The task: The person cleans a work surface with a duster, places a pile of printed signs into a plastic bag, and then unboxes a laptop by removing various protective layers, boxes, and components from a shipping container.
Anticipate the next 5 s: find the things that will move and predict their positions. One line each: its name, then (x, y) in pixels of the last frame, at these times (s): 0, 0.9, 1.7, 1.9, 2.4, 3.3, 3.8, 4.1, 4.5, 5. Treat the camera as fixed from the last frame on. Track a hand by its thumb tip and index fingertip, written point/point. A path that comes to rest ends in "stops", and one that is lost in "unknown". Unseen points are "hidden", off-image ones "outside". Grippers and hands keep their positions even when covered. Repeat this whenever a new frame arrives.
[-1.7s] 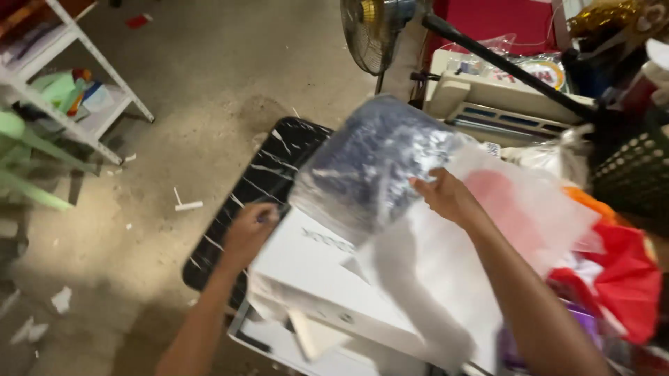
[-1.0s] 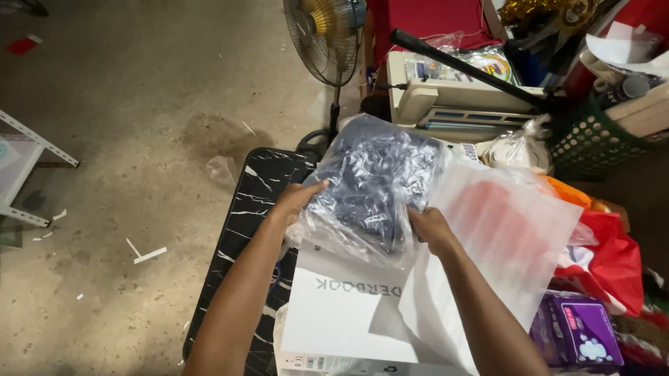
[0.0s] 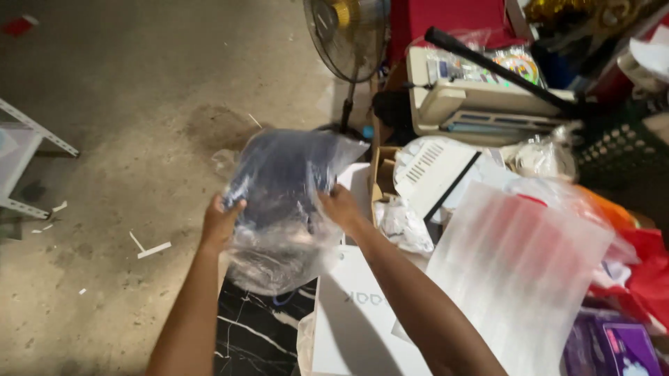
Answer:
dark blue bundle in clear plastic bag: (284, 204) (334, 370) stops
ribbed white foam sheet: (512, 282) (485, 266) (449, 203) (495, 215) outside outside outside outside (643, 296) (355, 236)
white Thunderbook box lid: (366, 313) (366, 313) (366, 313) (366, 313) (434, 305) (422, 352) (348, 202) (296, 164) (310, 203) (312, 210)
left hand: (245, 200)/(234, 195) (373, 290)/(370, 272) (370, 239)/(358, 219) (380, 324)/(357, 272) outside/(386, 341) outside (241, 330)/(225, 283) (234, 238)/(236, 228) (230, 241)/(237, 236) (254, 274)/(244, 264)
right hand: (321, 195)/(324, 193) (533, 297)/(556, 278) (504, 234)/(491, 210) (562, 257)/(551, 236) outside outside outside outside (580, 303)/(571, 288) (380, 222)/(378, 212)

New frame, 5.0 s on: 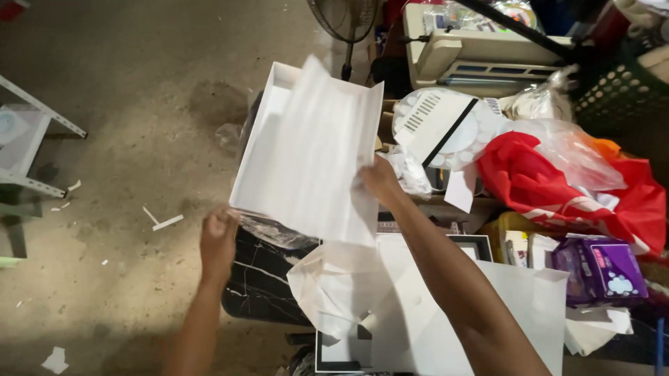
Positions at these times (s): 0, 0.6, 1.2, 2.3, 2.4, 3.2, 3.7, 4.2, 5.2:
ribbed white foam sheet: (319, 157) (364, 206) stops
white Thunderbook box lid: (287, 146) (319, 150) stops
smooth translucent white sheet: (470, 319) (470, 319) (456, 304) (279, 171) stops
crumpled white protective sleeve: (334, 292) (333, 278) (343, 268) (343, 268) (343, 268) (352, 264) (335, 255) (260, 219) (274, 134)
small white accessory box: (450, 326) (450, 326) hidden (421, 281) (420, 282) (502, 282) (483, 288) (484, 290) (525, 285)
left hand: (239, 214)/(231, 207) (314, 272)/(312, 264) (365, 292)/(374, 287) (286, 238)/(274, 232) (324, 267)/(318, 260) (347, 265)/(338, 232) (290, 218)/(291, 216) (156, 181)/(169, 180) (332, 156)/(326, 131)
right hand: (360, 172)/(359, 164) (492, 244)/(500, 233) (547, 329)/(545, 329) (442, 262)/(445, 249) (440, 262)/(441, 249) (483, 261)/(467, 255) (512, 253)/(500, 245) (482, 234)/(473, 228) (393, 276)/(392, 267)

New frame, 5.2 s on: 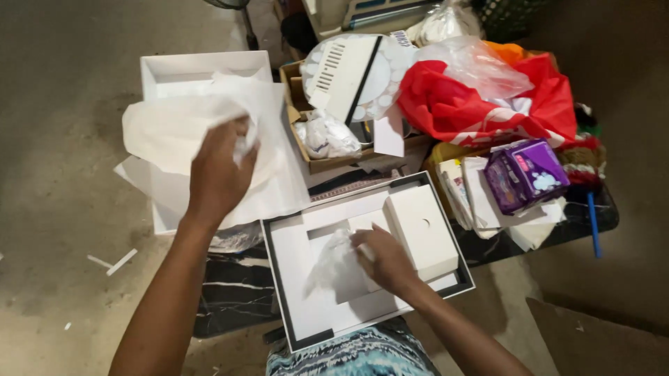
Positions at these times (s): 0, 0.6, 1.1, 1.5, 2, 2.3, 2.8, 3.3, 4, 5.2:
crumpled white protective sleeve: (183, 134) (223, 109) stops
small clear plastic bag: (334, 266) (356, 250) (357, 260) (342, 226) (351, 226) (326, 224) (321, 229) (339, 238) (340, 229) (349, 237)
left hand: (256, 145)/(243, 120) (331, 223)/(315, 204) (338, 218)/(341, 222) (308, 245)/(310, 233) (326, 246)/(331, 246) (323, 243)/(329, 238) (291, 194)/(303, 197) (299, 211)/(315, 199) (284, 200)/(300, 205) (329, 225)/(335, 217)
right hand: (357, 253)/(354, 246) (376, 257)/(373, 249) (371, 229)/(366, 219) (390, 199)/(388, 204) (411, 177)/(405, 174) (354, 248)/(351, 230) (360, 258)/(359, 255) (398, 245)/(399, 248) (418, 207)/(410, 215) (387, 215)/(381, 217)

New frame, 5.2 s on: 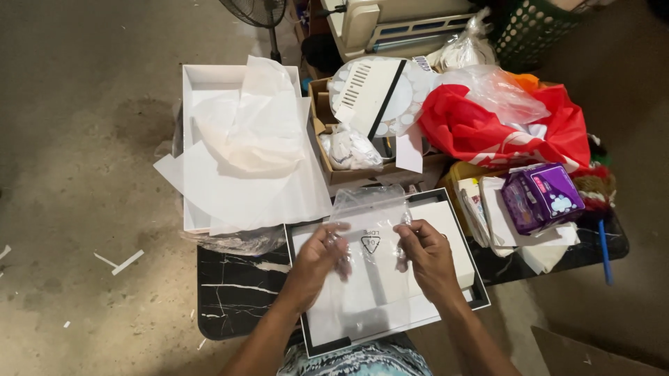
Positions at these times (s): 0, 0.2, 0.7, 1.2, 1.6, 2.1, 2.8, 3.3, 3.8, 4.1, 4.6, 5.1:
small white accessory box: (444, 238) (444, 238) (444, 238) (444, 238) (444, 238) (444, 238) (444, 238) (444, 238) (453, 240) (449, 246) (516, 267) (483, 271)
small clear plastic bag: (371, 256) (366, 255) (368, 262) (363, 254) (351, 228) (366, 264) (364, 271) (377, 271) (485, 265) (485, 286) (508, 288) hidden
left hand: (343, 238)/(349, 231) (343, 248)/(347, 232) (321, 244)/(348, 225) (340, 236)/(337, 237) (343, 249)/(342, 232) (332, 264)/(337, 254) (355, 266)/(357, 253) (374, 272)/(370, 259) (408, 269)/(443, 257) (399, 281)/(445, 265) (429, 310)/(437, 224) (414, 301)/(420, 250)
right hand: (401, 231)/(394, 232) (397, 246)/(392, 238) (409, 247)/(405, 258) (389, 246)/(381, 242) (379, 252)/(378, 243) (400, 253)/(399, 256) (379, 263)/(374, 257) (402, 265)/(391, 250) (495, 266)/(491, 260) (496, 281)/(488, 277) (518, 281)/(507, 274) (459, 298)/(451, 284)

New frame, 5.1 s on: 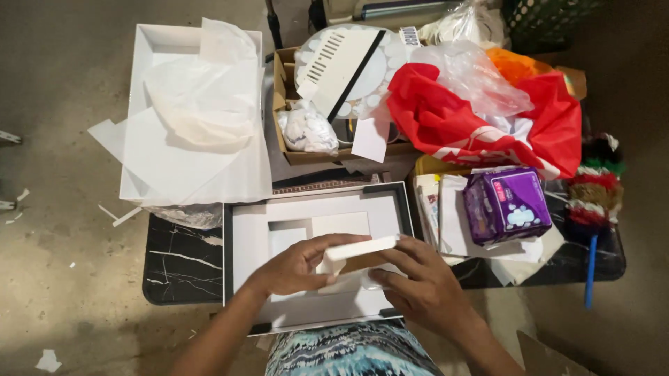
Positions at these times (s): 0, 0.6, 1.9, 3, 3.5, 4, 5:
small white accessory box: (359, 259) (369, 261) (347, 254) (346, 273) (344, 277) (343, 272) (343, 232)
left hand: (337, 289)/(357, 237) (341, 277)/(335, 270) (328, 275)/(332, 243) (334, 238)/(336, 232) (334, 245)/(338, 239) (329, 246)/(332, 242) (325, 294)/(325, 272)
right hand: (386, 291)/(374, 275) (391, 305)/(387, 287) (381, 277)/(391, 252) (378, 240)/(369, 236) (382, 247)/(374, 247) (376, 265)/(368, 240) (361, 258)/(372, 232)

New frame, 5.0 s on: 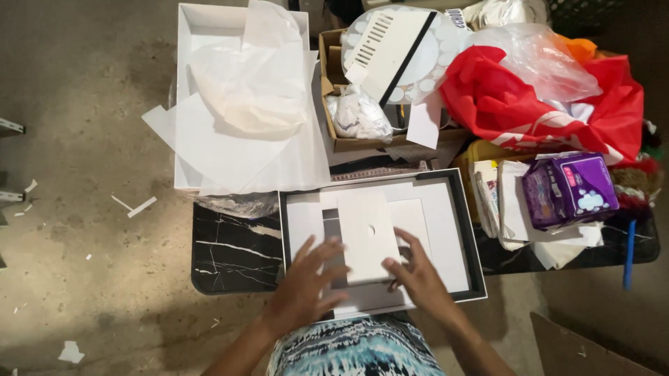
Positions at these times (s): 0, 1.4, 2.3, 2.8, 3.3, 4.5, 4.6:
crumpled white protective sleeve: (254, 78) (254, 78) (254, 78) (254, 78) (253, 65) (374, 223) (372, 225)
small white accessory box: (368, 235) (352, 246) (351, 246) (345, 248) stops
left hand: (350, 296)/(349, 274) (349, 298)/(348, 246) (347, 286)/(346, 244) (288, 148)/(282, 139) (233, 104)/(225, 55) (273, 232)/(270, 216) (285, 242)/(274, 220)
right hand: (385, 259)/(392, 231) (368, 235)/(373, 210) (353, 262)/(359, 224) (366, 266)/(367, 235) (386, 232)/(402, 190) (435, 245)/(429, 249) (430, 241)/(426, 243)

